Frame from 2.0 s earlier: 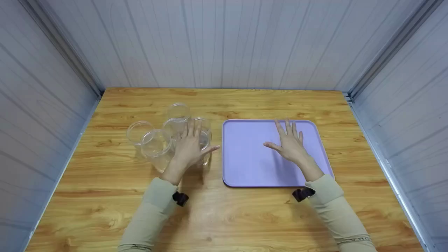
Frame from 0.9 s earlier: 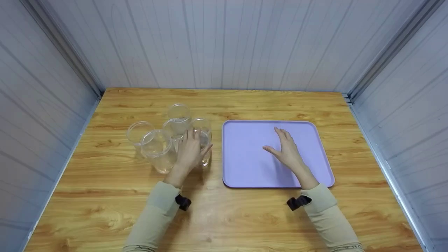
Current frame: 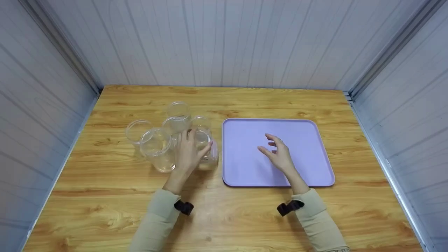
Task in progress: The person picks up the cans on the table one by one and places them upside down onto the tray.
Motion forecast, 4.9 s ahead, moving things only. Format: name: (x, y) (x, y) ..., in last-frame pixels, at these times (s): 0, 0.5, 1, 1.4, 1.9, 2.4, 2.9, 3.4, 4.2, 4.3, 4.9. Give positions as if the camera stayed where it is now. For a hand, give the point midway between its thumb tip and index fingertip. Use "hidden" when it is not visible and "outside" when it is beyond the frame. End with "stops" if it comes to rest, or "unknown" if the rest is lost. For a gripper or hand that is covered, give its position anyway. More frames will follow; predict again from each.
short clear plastic jar: (204, 149) (209, 145) (219, 144) (226, 145) (232, 147) (239, 150) (240, 152) (241, 150) (250, 147) (252, 147) (269, 144)
left hand: (202, 134) (202, 134) (206, 135) (208, 137) (212, 138) (218, 142) (219, 143) (221, 141) (215, 139) (213, 140) (206, 142)
right hand: (260, 140) (255, 141) (253, 142) (251, 142) (251, 141) (252, 141) (251, 143) (253, 141) (260, 135) (261, 134) (272, 131)

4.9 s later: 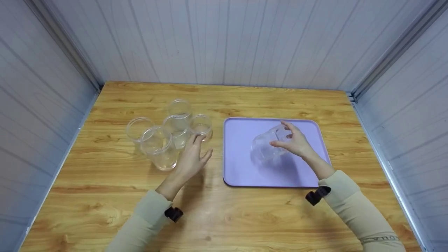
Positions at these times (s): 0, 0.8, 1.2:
short clear plastic jar: (271, 144) (292, 139) (300, 137)
left hand: (207, 141) (195, 138) (190, 136)
right hand: (274, 131) (293, 125) (300, 122)

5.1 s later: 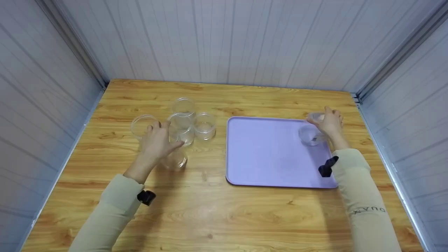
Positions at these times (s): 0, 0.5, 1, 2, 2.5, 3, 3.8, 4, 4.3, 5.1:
tall clear plastic jar: (167, 148) (174, 147) (184, 149) (199, 144) (208, 141) (218, 141) (229, 141) (234, 142) (238, 143) (244, 145)
left hand: (174, 131) (178, 130) (183, 130) (192, 130) (198, 129) (203, 130) (210, 132) (212, 132) (214, 134) (219, 136)
right hand: (315, 111) (312, 109) (307, 110) (292, 118) (286, 122) (278, 126) (268, 132) (267, 132) (265, 134) (262, 137)

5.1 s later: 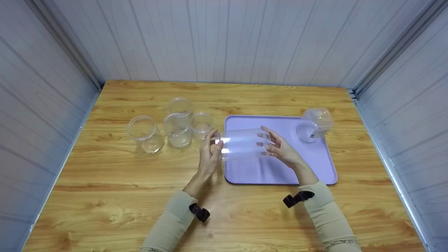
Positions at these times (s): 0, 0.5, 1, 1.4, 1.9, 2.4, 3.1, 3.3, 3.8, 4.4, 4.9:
tall clear plastic jar: (242, 143) (244, 145) (244, 145) (246, 143) (253, 141) (264, 137) (278, 128) (280, 126) (282, 123) stops
left hand: (217, 135) (219, 136) (219, 136) (215, 132) (209, 129) (200, 124) (184, 119) (178, 118) (167, 115) (153, 113) (147, 116)
right hand: (260, 134) (260, 135) (259, 135) (262, 134) (267, 131) (274, 125) (281, 116) (282, 114) (282, 111) (280, 107) (278, 106)

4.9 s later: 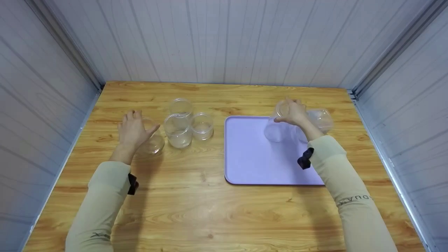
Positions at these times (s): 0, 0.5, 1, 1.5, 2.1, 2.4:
left hand: (147, 117) (148, 118) (147, 119) (145, 121) (139, 119) (135, 115)

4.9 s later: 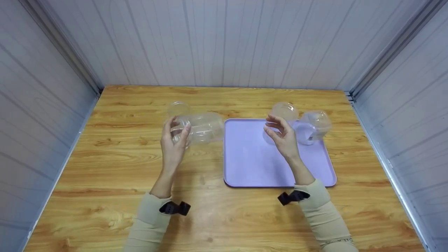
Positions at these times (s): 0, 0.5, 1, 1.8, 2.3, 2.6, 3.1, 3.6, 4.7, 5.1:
medium clear plastic jar: (199, 128) (212, 133) (224, 138) (234, 142) (236, 144) (235, 144) (235, 142) (238, 135) (243, 129) (242, 127)
left hand: (180, 120) (190, 126) (201, 131) (212, 134) (213, 136) (211, 135) (210, 133) (206, 131) (187, 119) (181, 119)
right hand: (265, 120) (260, 126) (256, 130) (250, 135) (249, 136) (247, 137) (246, 135) (249, 127) (242, 118) (239, 117)

